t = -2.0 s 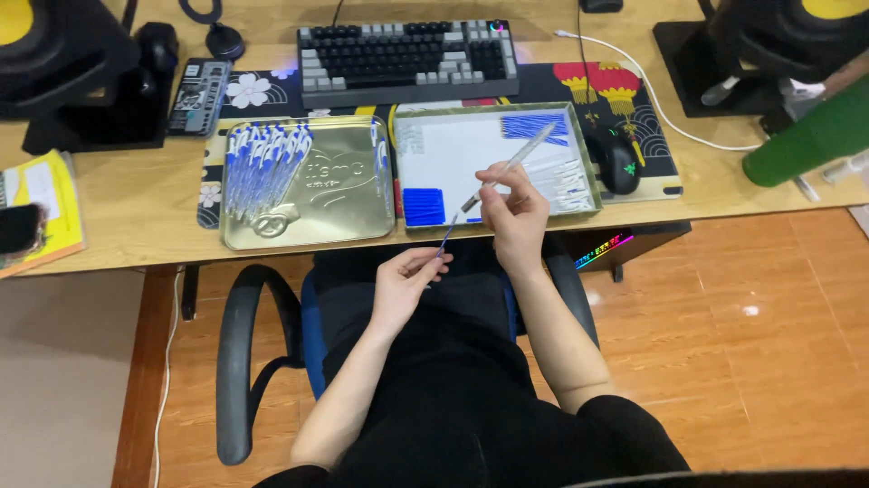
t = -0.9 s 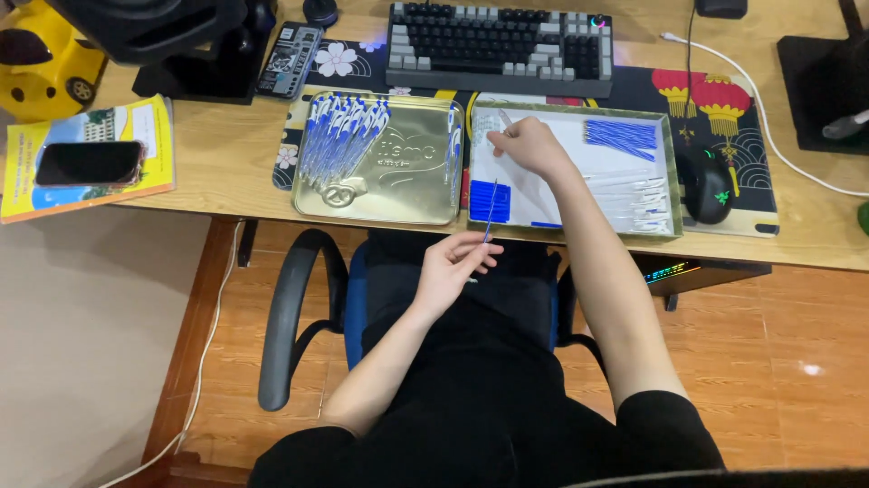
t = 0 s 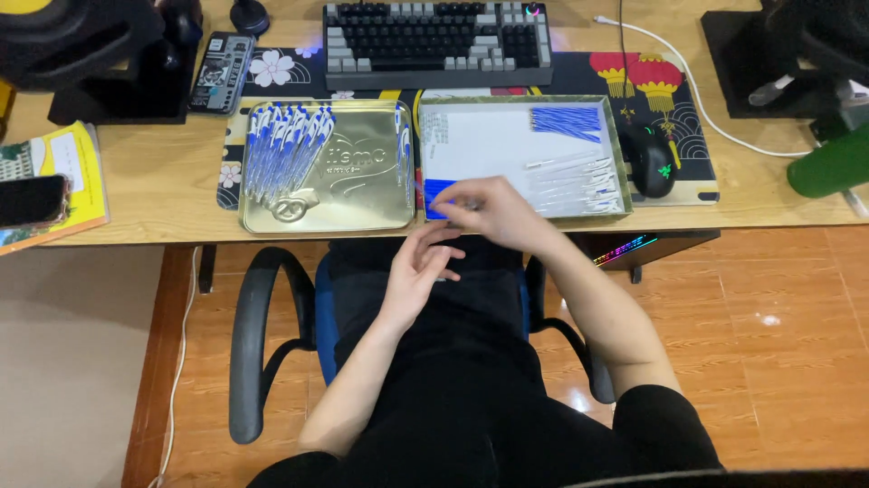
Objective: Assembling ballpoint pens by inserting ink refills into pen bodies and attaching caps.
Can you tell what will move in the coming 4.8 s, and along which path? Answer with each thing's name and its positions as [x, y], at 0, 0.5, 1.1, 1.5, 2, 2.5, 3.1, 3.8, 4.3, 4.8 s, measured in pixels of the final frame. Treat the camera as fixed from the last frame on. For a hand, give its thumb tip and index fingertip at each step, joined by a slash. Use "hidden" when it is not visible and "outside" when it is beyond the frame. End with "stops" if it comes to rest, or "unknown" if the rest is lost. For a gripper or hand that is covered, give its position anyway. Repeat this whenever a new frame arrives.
clear pen barrel: hidden hidden [567, 162] [545, 162] [562, 139] [572, 152] [578, 150] hidden hidden hidden
blue ink refill: [503, 156] [560, 116] hidden hidden hidden hidden hidden hidden hidden hidden
left hand: [447, 249]/[448, 222] [451, 253]/[460, 239] [460, 259]/[470, 246] [495, 242]/[499, 218] [534, 167]/[534, 150] [553, 157]/[549, 155] [459, 149]/[467, 132] [477, 278]/[479, 272] [453, 281]/[460, 292] [422, 242]/[428, 225]
right hand: [437, 209]/[427, 198] [580, 127]/[577, 115] [600, 173]/[590, 162] [542, 173]/[528, 165] [613, 190]/[608, 170] [688, 187]/[671, 180] [607, 206]/[595, 189] [483, 256]/[474, 224] [481, 251]/[467, 253] [460, 255]/[442, 259]

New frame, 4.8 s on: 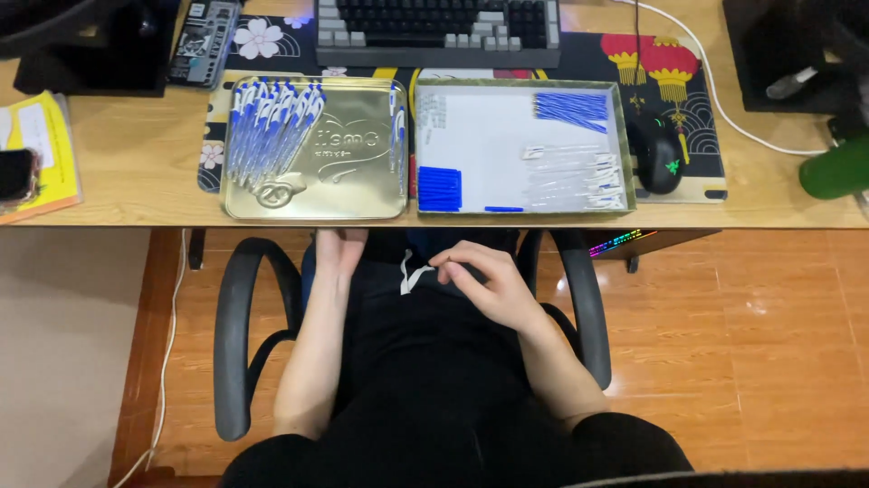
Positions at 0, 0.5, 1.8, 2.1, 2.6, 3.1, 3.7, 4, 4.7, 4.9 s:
clear ballpoint pen with white clip: hidden hidden [311, 124] [318, 119] [360, 141] [480, 220] [454, 213] [478, 200] [466, 195] [466, 194]
thin metal pin tool: hidden hidden hidden hidden hidden hidden [482, 206] [536, 231] [507, 229] hidden
left hand: [415, 235]/[422, 217] [402, 238]/[410, 232] [307, 152]/[298, 149] [324, 154]/[314, 149] [350, 164]/[347, 150] [463, 216]/[481, 206] [453, 211]/[466, 187] [461, 199]/[458, 176] [456, 191]/[456, 173] [456, 193]/[455, 175]
right hand: [450, 261]/[431, 265] [462, 235]/[445, 236] [478, 224]/[461, 220] [477, 225]/[459, 222] [502, 208]/[486, 203] [476, 227]/[477, 210] [499, 210]/[481, 204] [517, 214]/[503, 202] [481, 203]/[473, 194] [480, 207]/[472, 199]

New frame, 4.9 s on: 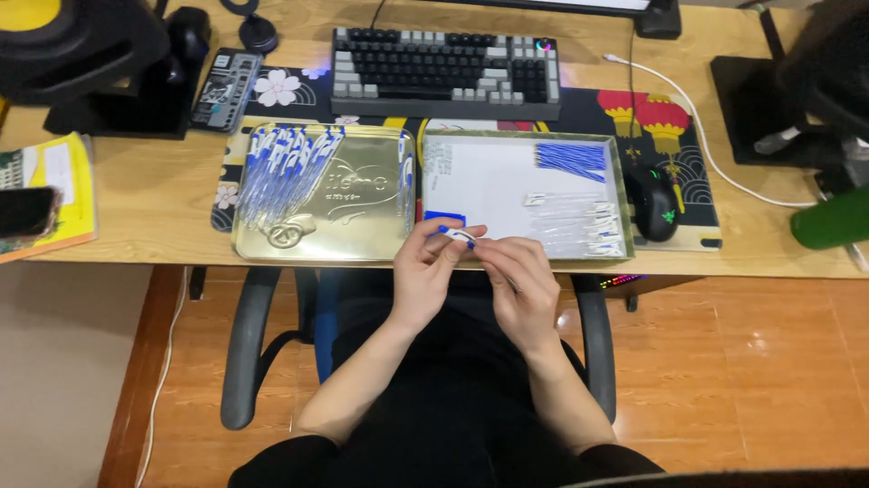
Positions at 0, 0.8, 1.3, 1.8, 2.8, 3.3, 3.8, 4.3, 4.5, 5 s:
clear ballpoint pen with white clip: [470, 243] [482, 265] [482, 270] hidden hidden [470, 193] [479, 193] [648, 108] [646, 137] [578, 119]
blue ink refill: hidden hidden hidden hidden hidden hidden hidden [475, 211] [474, 196] [449, 185]
blue pen plunger: hidden hidden [498, 262] [439, 235] hidden hidden hidden [446, 205] hidden hidden
left hand: [460, 240]/[459, 222] [481, 263]/[492, 268] [481, 268]/[494, 276] [366, 224]/[380, 221] [361, 215]/[372, 208] [431, 234]/[436, 216] [464, 246]/[469, 231] [461, 230]/[463, 217] [457, 215]/[459, 206] [434, 210]/[433, 201]
right hand: [483, 256]/[475, 249] [488, 265]/[478, 248] [503, 255]/[500, 254] [439, 232]/[439, 226] [437, 196]/[434, 192] [464, 207]/[448, 204] [469, 214]/[467, 204] [617, 126]/[618, 114] [604, 138]/[599, 135] [554, 137]/[555, 137]

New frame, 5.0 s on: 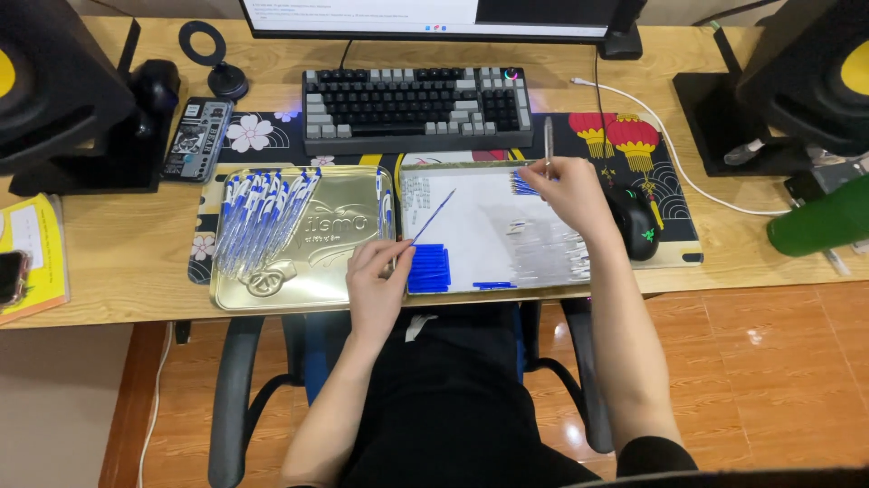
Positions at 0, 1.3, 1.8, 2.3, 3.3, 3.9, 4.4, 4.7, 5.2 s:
clear ballpoint pen with white clip: [549, 152] [444, 215] [537, 169] [565, 222] [549, 224] hidden hidden hidden hidden
blue ink refill: [426, 226] [412, 222] [541, 183] [543, 206] stops
left hand: [412, 252]/[411, 243] [421, 265]/[419, 250] [381, 264]/[392, 252] [337, 235]/[337, 227] [451, 454]/[479, 410] outside [398, 205]/[396, 193] [344, 223]/[334, 215] [320, 238]/[322, 206]
right hand: [526, 171]/[528, 170] [418, 238]/[416, 227] [544, 187]/[561, 180] [581, 233]/[579, 221] [556, 227]/[557, 226] [551, 220]/[548, 214] [542, 232]/[530, 231] [517, 253]/[504, 250] [502, 263]/[486, 260]

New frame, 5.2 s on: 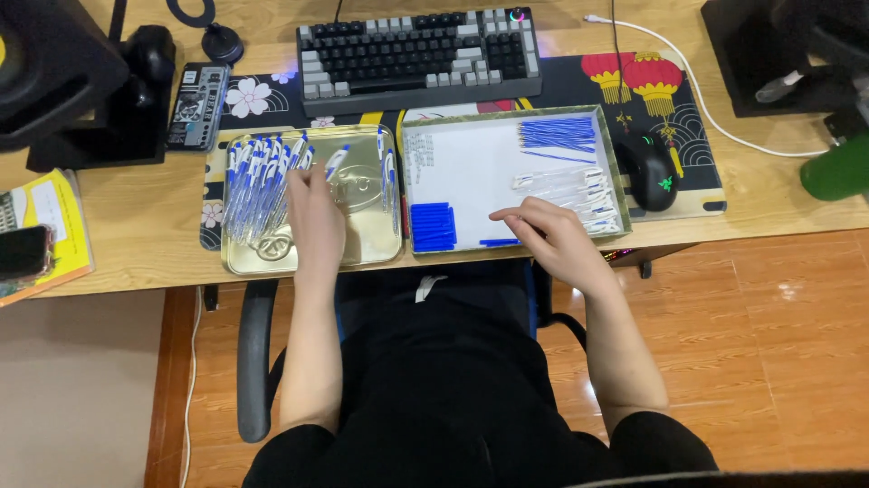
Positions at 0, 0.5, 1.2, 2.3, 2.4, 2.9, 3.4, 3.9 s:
clear ballpoint pen with white clip: [296, 165] [461, 240] [406, 238] [411, 235] [415, 240] [441, 236] [388, 247] [383, 269]
thin metal pin tool: hidden hidden [435, 243] hidden hidden hidden [468, 196] hidden
left hand: [326, 202]/[325, 169] [447, 247]/[463, 238] [383, 224]/[381, 209] [407, 223]/[403, 207] [412, 222]/[405, 202] [442, 235]/[453, 233] [386, 229]/[396, 224] [359, 221]/[372, 213]
right hand: [508, 218]/[491, 216] [451, 245]/[444, 221] [455, 249]/[443, 243] [423, 253]/[409, 246] [431, 245]/[415, 245] [444, 229]/[437, 222] [453, 206]/[463, 210] [453, 218]/[449, 206]

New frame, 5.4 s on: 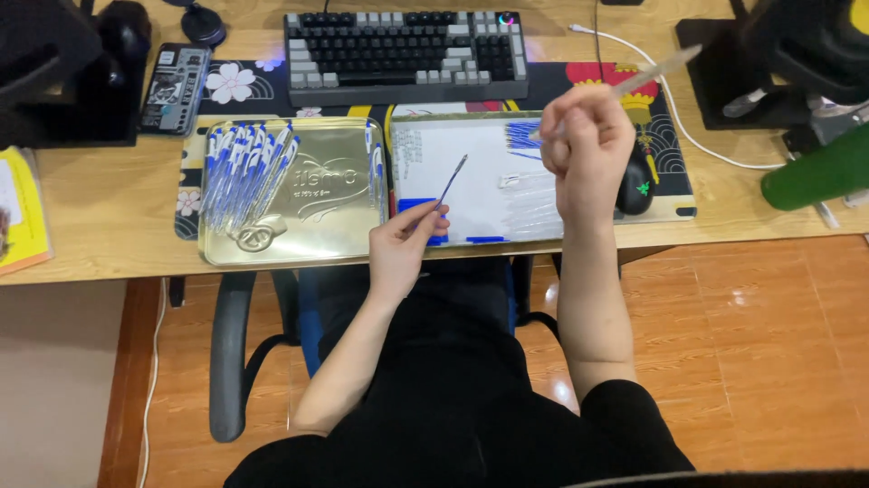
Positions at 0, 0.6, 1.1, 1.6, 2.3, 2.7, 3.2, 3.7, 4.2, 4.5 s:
clear ballpoint pen with white clip: [625, 88] [452, 125] [431, 166] [532, 129] [553, 175] hidden hidden hidden hidden hidden
blue ink refill: [448, 187] [366, 190] [390, 185] [532, 134] hidden hidden hidden hidden hidden hidden
blue and white ballpoint pen: hidden hidden hidden hidden [280, 163] [345, 167] [443, 251] [399, 252] [383, 241] [386, 241]
left hand: [436, 214]/[439, 201] [364, 212]/[366, 199] [399, 212]/[401, 199] [327, 193]/[334, 182] [301, 185]/[292, 171] [339, 204]/[340, 168] [437, 254]/[452, 247] [383, 227]/[391, 210] [367, 234]/[371, 220] [380, 238]/[379, 224]
right hand: [566, 108]/[557, 112] [437, 163]/[436, 166] [391, 198]/[386, 185] [552, 143]/[552, 133] [573, 183]/[569, 176] [528, 175]/[518, 167] [446, 243]/[435, 217] [465, 239]/[442, 250] [407, 246]/[394, 245] [401, 255]/[390, 249]

